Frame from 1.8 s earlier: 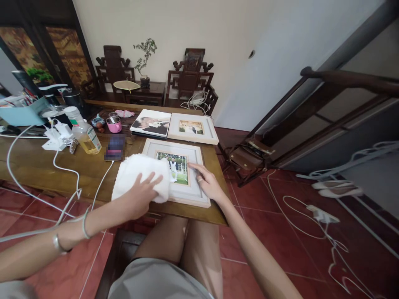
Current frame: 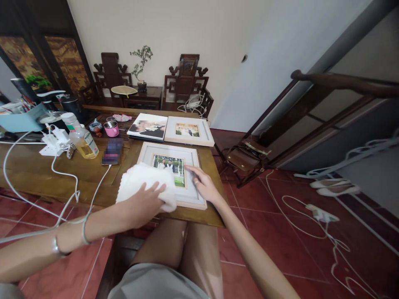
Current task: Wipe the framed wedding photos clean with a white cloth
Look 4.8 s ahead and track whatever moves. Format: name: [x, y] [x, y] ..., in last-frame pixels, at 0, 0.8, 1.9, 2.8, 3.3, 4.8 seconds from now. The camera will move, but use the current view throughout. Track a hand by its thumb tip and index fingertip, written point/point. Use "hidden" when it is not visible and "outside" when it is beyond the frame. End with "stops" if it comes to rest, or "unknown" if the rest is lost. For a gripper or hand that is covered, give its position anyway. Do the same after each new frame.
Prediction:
white cloth: [147, 187] [148, 173] [162, 179] [162, 152] [155, 148] [146, 171]
left hand: [155, 209]/[159, 207] [157, 191]/[164, 189] [172, 198]/[176, 195] [168, 164]/[177, 162] [157, 159]/[164, 162] [151, 189]/[157, 187]

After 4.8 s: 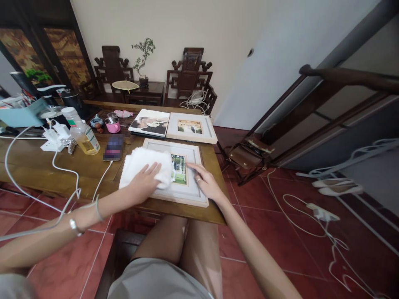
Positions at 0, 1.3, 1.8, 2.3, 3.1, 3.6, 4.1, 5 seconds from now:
white cloth: [147, 168] [154, 159] [157, 158] [158, 172] [169, 166] [154, 169] [178, 152] [146, 173]
left hand: [152, 185]/[159, 183] [160, 172]/[165, 172] [165, 168]/[170, 167] [165, 190]/[172, 192] [177, 186]/[183, 184] [163, 190]/[167, 186] [179, 163]/[187, 165] [146, 193]/[157, 191]
right hand: [197, 178]/[185, 165] [197, 178]/[185, 165] [197, 178]/[185, 165] [197, 177]/[185, 165] [197, 168]/[193, 156] [192, 174]/[184, 167] [196, 177]/[184, 167] [198, 178]/[184, 166]

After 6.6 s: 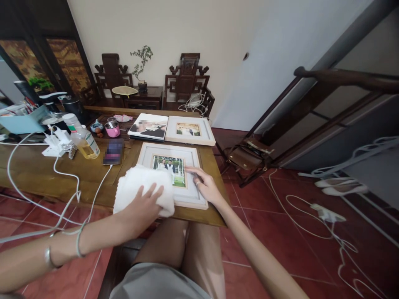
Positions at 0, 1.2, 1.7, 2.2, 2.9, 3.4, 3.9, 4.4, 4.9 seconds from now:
white cloth: [145, 190] [156, 159] [156, 187] [163, 152] [153, 171] [165, 155] [140, 182] [165, 186] [144, 149]
left hand: [154, 214]/[159, 209] [170, 173]/[170, 170] [171, 210]/[173, 205] [178, 165]/[181, 162] [169, 188]/[168, 186] [173, 169]/[177, 167] [152, 200]/[155, 199] [185, 209]/[181, 205] [154, 161]/[154, 156]
right hand: [195, 180]/[185, 171] [190, 178]/[182, 170] [190, 178]/[182, 169] [193, 174]/[193, 159] [193, 180]/[182, 171] stops

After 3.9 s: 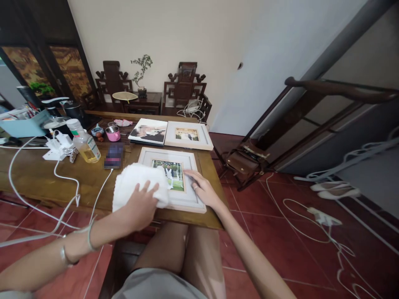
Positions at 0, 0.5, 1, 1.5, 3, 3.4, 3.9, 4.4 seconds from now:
white cloth: [141, 186] [165, 190] [145, 153] [141, 189] [156, 160] [160, 188] [171, 164] [156, 181]
left hand: [153, 204]/[155, 202] [185, 212]/[182, 209] [154, 165]/[155, 160] [146, 210]/[152, 205] [168, 173]/[167, 172] [178, 209]/[176, 203] [185, 180]/[186, 177] [171, 198]/[168, 195]
right hand: [194, 185]/[183, 173] [193, 184]/[183, 173] [195, 186]/[183, 174] [194, 185]/[183, 173] [194, 185]/[183, 173] [193, 184]/[183, 173] [194, 176]/[192, 163] [189, 180]/[182, 173]

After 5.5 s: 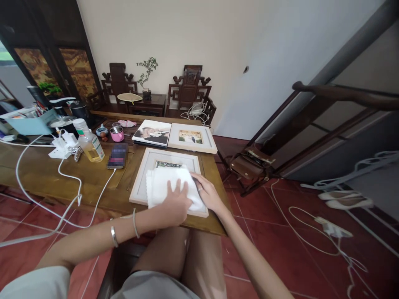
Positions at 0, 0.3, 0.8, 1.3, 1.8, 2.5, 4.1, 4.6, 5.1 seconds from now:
white cloth: [171, 188] [153, 184] [146, 157] [151, 193] [170, 167] [138, 182] stops
framed wedding photo with golden background: [191, 138] [191, 138] [191, 138] [191, 138] [191, 138] [191, 138] [192, 135] [196, 146] [198, 176]
left hand: [181, 207]/[187, 203] [161, 203]/[166, 201] [147, 169]/[155, 165] [154, 215]/[166, 212] [175, 181]/[183, 180] [135, 203]/[145, 207] [185, 149]/[191, 144] [187, 163]/[193, 162] [191, 214]/[197, 208]
right hand: [197, 184]/[188, 175] [194, 184]/[188, 174] [197, 186]/[187, 174] [197, 185]/[188, 173] [196, 182]/[200, 166] [196, 187]/[204, 176] unknown

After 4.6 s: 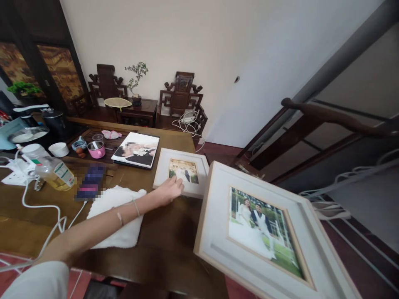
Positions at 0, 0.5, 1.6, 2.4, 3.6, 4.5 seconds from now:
white cloth: [117, 218] [117, 218] [110, 218] [165, 219] [204, 205] [185, 188]
framed wedding photo with golden background: [183, 172] [182, 218] [175, 223] stops
left hand: [172, 192]/[179, 190] [172, 272]/[180, 261] [102, 246]/[118, 222] [170, 253]/[173, 249] [139, 218]/[139, 205] [124, 215]/[135, 202]

